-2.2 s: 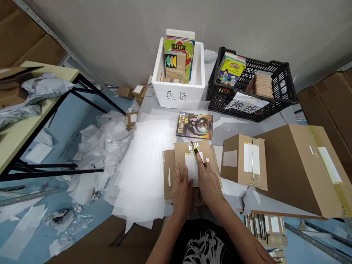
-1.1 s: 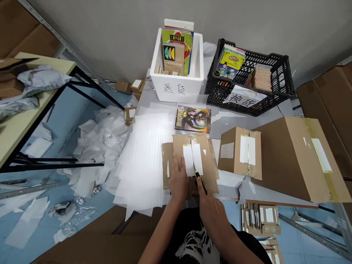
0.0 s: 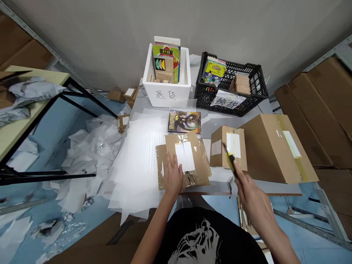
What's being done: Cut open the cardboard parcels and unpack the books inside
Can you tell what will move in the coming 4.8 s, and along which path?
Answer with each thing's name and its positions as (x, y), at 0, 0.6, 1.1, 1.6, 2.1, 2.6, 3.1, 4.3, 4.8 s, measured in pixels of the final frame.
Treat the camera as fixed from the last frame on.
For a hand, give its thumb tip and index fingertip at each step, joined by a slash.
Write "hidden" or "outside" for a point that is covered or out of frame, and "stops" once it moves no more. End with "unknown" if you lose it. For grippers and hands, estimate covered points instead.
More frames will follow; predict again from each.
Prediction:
brown cardboard box with white labels: (184, 162) (184, 162) (186, 164) (186, 164) (186, 163) (187, 163) (187, 164) (188, 167) (188, 169)
black and yellow utility knife: (232, 161) (234, 153) (234, 153) (234, 153) (234, 153) (234, 153) (234, 153) (221, 140) (190, 136)
left hand: (180, 165)/(175, 154) (188, 177)/(175, 160) (183, 179)/(177, 163) (182, 181)/(177, 165) (184, 154)/(174, 141) (178, 154)/(171, 143) (174, 146)/(173, 146) (173, 152)/(168, 145) (173, 157)/(169, 146)
right hand: (237, 182)/(233, 162) (208, 156)/(212, 144) (190, 159)/(197, 147) (189, 163)/(197, 148) (188, 166)/(195, 149) (187, 168)/(194, 149) (188, 171)/(194, 151) (220, 144)/(216, 137) (195, 132)/(187, 136)

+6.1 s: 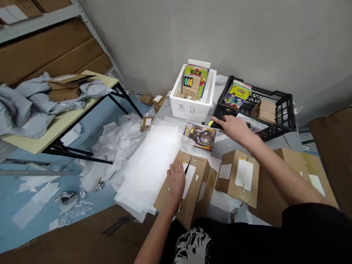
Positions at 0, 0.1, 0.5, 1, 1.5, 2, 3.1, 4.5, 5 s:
brown cardboard box with white labels: (188, 187) (188, 188) (190, 190) (191, 191) (188, 189) (197, 192) (186, 173) (180, 176) (180, 173)
black and yellow utility knife: (216, 125) (227, 136) (243, 169) (248, 176) (248, 176) (248, 176) (248, 176) (220, 173) (216, 177)
left hand: (178, 173)/(181, 162) (178, 172)/(181, 161) (182, 172)/(182, 161) (183, 168)/(185, 162) (174, 161)/(175, 168) (173, 166)/(175, 171) (196, 156)/(197, 160) (193, 177)/(184, 176) (193, 179)/(185, 179)
right hand: (222, 128)/(216, 117) (227, 141)/(227, 128) (237, 171)/(243, 163) (202, 172)/(213, 162) (198, 179)/(219, 167) (209, 178)/(222, 160) (231, 168)/(225, 163) (220, 171)/(211, 168) (215, 175)/(208, 173)

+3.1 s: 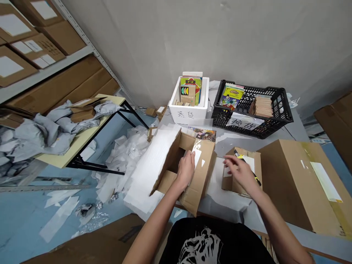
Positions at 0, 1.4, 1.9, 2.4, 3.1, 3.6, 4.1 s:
black and yellow utility knife: (246, 166) (216, 167) (215, 172) (213, 171) (215, 170) (237, 169) (241, 165)
left hand: (193, 153)/(195, 157) (194, 173)/(186, 175) (195, 177)/(188, 177) (198, 183)/(195, 173) (200, 172)/(193, 173) (199, 170)/(194, 172) (198, 187)/(196, 180)
right hand: (226, 161)/(222, 157) (217, 166)/(210, 164) (215, 170)/(208, 169) (215, 170)/(208, 170) (216, 168)/(211, 169) (240, 170)/(236, 162) (242, 170)/(245, 161)

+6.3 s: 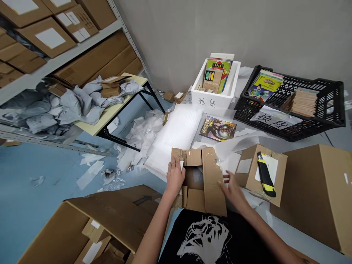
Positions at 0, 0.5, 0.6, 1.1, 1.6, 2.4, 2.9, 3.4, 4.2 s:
black and yellow utility knife: (266, 176) (261, 165) (259, 166) (196, 133) (199, 155) (199, 153) (201, 146) (234, 131) (268, 173)
left hand: (181, 168)/(178, 157) (183, 167)/(180, 157) (183, 167)/(180, 157) (184, 167)/(182, 157) (183, 167)/(182, 157) (185, 168)/(183, 156) (184, 177)/(189, 162) (179, 170)/(178, 155) (188, 160)/(189, 153)
right hand: (221, 179)/(225, 170) (257, 170)/(265, 165) (258, 170)/(264, 165) (199, 138)/(193, 130) (207, 159)/(196, 153) (204, 154)/(199, 152) (205, 145)/(204, 141) (234, 136)/(240, 132) (195, 162)/(203, 149)

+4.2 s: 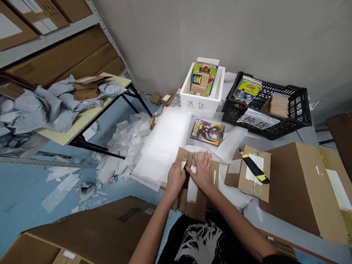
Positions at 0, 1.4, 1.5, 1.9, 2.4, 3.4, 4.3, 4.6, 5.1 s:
brown cardboard box with white labels: (195, 183) (210, 164) (207, 157) (179, 148) (187, 179) (191, 187) (189, 188) (196, 189) (194, 194)
left hand: (181, 167)/(181, 159) (166, 169)/(171, 158) (171, 170)/(177, 153) (184, 173)/(199, 151) (192, 185)/(201, 169) (165, 193)/(157, 181) (177, 206)/(160, 193) unknown
right hand: (189, 168)/(196, 154) (252, 165)/(259, 152) (237, 158)/(267, 147) (204, 143)/(222, 123) (219, 167)/(210, 160) (231, 191)/(222, 184) (195, 164)/(196, 155) (180, 162)/(187, 160) (184, 163)/(187, 159)

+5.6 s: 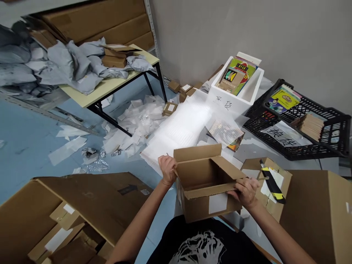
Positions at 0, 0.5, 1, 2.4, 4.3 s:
brown cardboard box with white labels: (208, 183) (205, 178) (205, 178) (209, 181) (178, 155)
left hand: (172, 168)/(174, 170) (163, 152)/(169, 155) (176, 141)/(177, 145) (181, 175)/(176, 174) (160, 168)/(159, 168)
right hand: (225, 188)/(229, 187) (210, 167)/(218, 167) (242, 137)/(233, 138) (230, 163)/(232, 163) (218, 152)/(214, 147)

